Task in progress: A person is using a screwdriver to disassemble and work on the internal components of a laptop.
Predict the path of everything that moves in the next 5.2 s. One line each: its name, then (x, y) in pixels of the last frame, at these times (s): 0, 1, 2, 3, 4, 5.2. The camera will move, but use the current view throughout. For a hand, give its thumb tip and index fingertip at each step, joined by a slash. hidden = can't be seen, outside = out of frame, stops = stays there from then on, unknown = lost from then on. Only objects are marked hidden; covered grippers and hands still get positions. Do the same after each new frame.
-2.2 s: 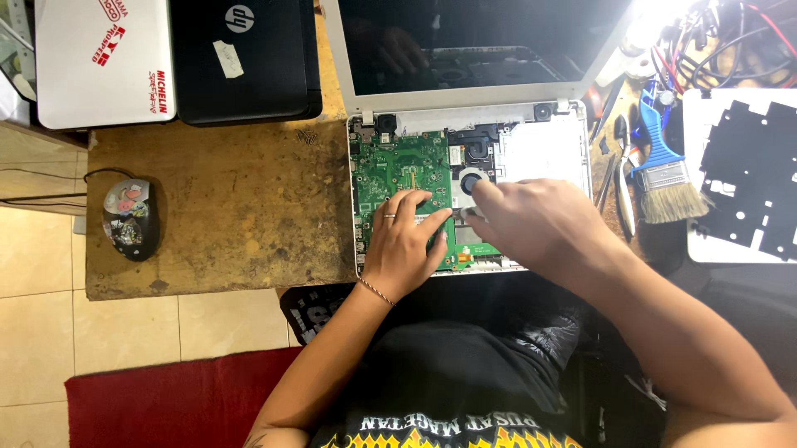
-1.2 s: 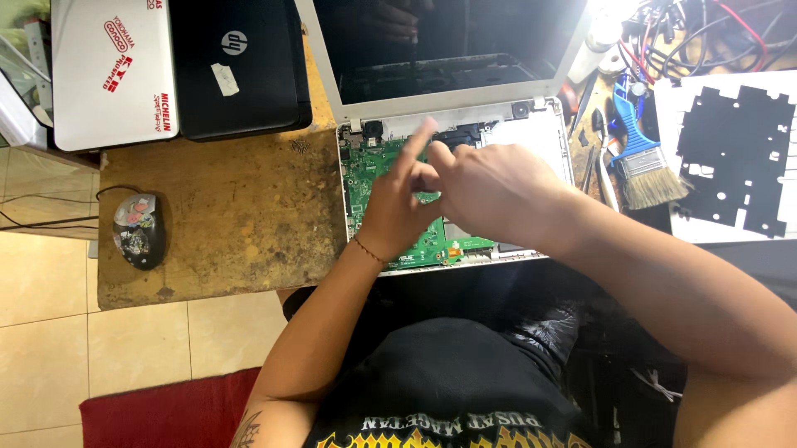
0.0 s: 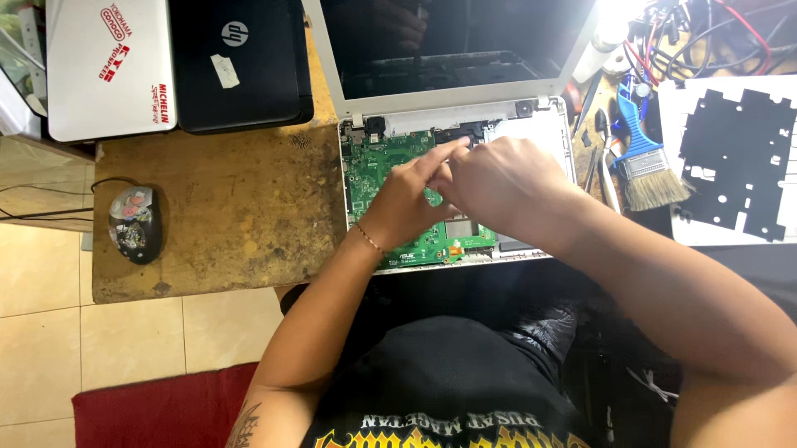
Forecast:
silver and black precision screwdriver: (442, 179) (450, 177) (448, 199) (545, 199) (518, 241) (516, 246)
left hand: (462, 206)/(464, 138) (458, 205)/(453, 127) (429, 214)/(433, 206) (310, 193)/(313, 193) (446, 242)/(436, 232) (448, 250)/(444, 238)
right hand: (449, 182)/(471, 156) (462, 189)/(473, 160) (456, 198)/(469, 183) (548, 199)/(563, 205) (523, 239)/(540, 239) (516, 243)/(535, 240)

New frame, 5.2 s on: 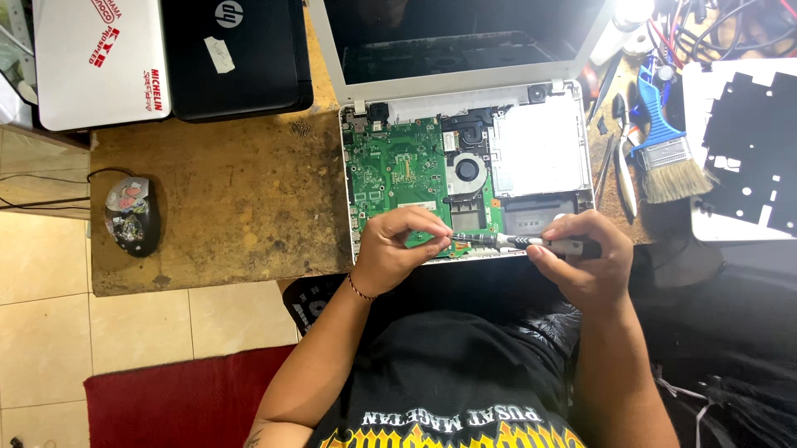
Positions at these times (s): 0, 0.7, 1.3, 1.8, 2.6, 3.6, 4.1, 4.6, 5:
silver and black precision screwdriver: (523, 243) (507, 252) (500, 252) (485, 257) (459, 251) (458, 246) (464, 251) (459, 257) (453, 260)
left hand: (452, 246)/(447, 233) (442, 263)/(442, 253) (442, 264)/(442, 256) (443, 265)/(445, 253) (470, 266)/(467, 199) (467, 264)/(478, 191) (477, 260)/(481, 195) (457, 278)/(471, 211) (436, 265)/(443, 238)
right hand: (523, 239)/(544, 237) (508, 258)/(523, 246) (501, 259)/(512, 248) (485, 267)/(496, 254) (461, 260)/(479, 235) (470, 255)/(481, 235) (460, 258)/(476, 210) (471, 255)/(467, 226) (466, 260)/(476, 250)

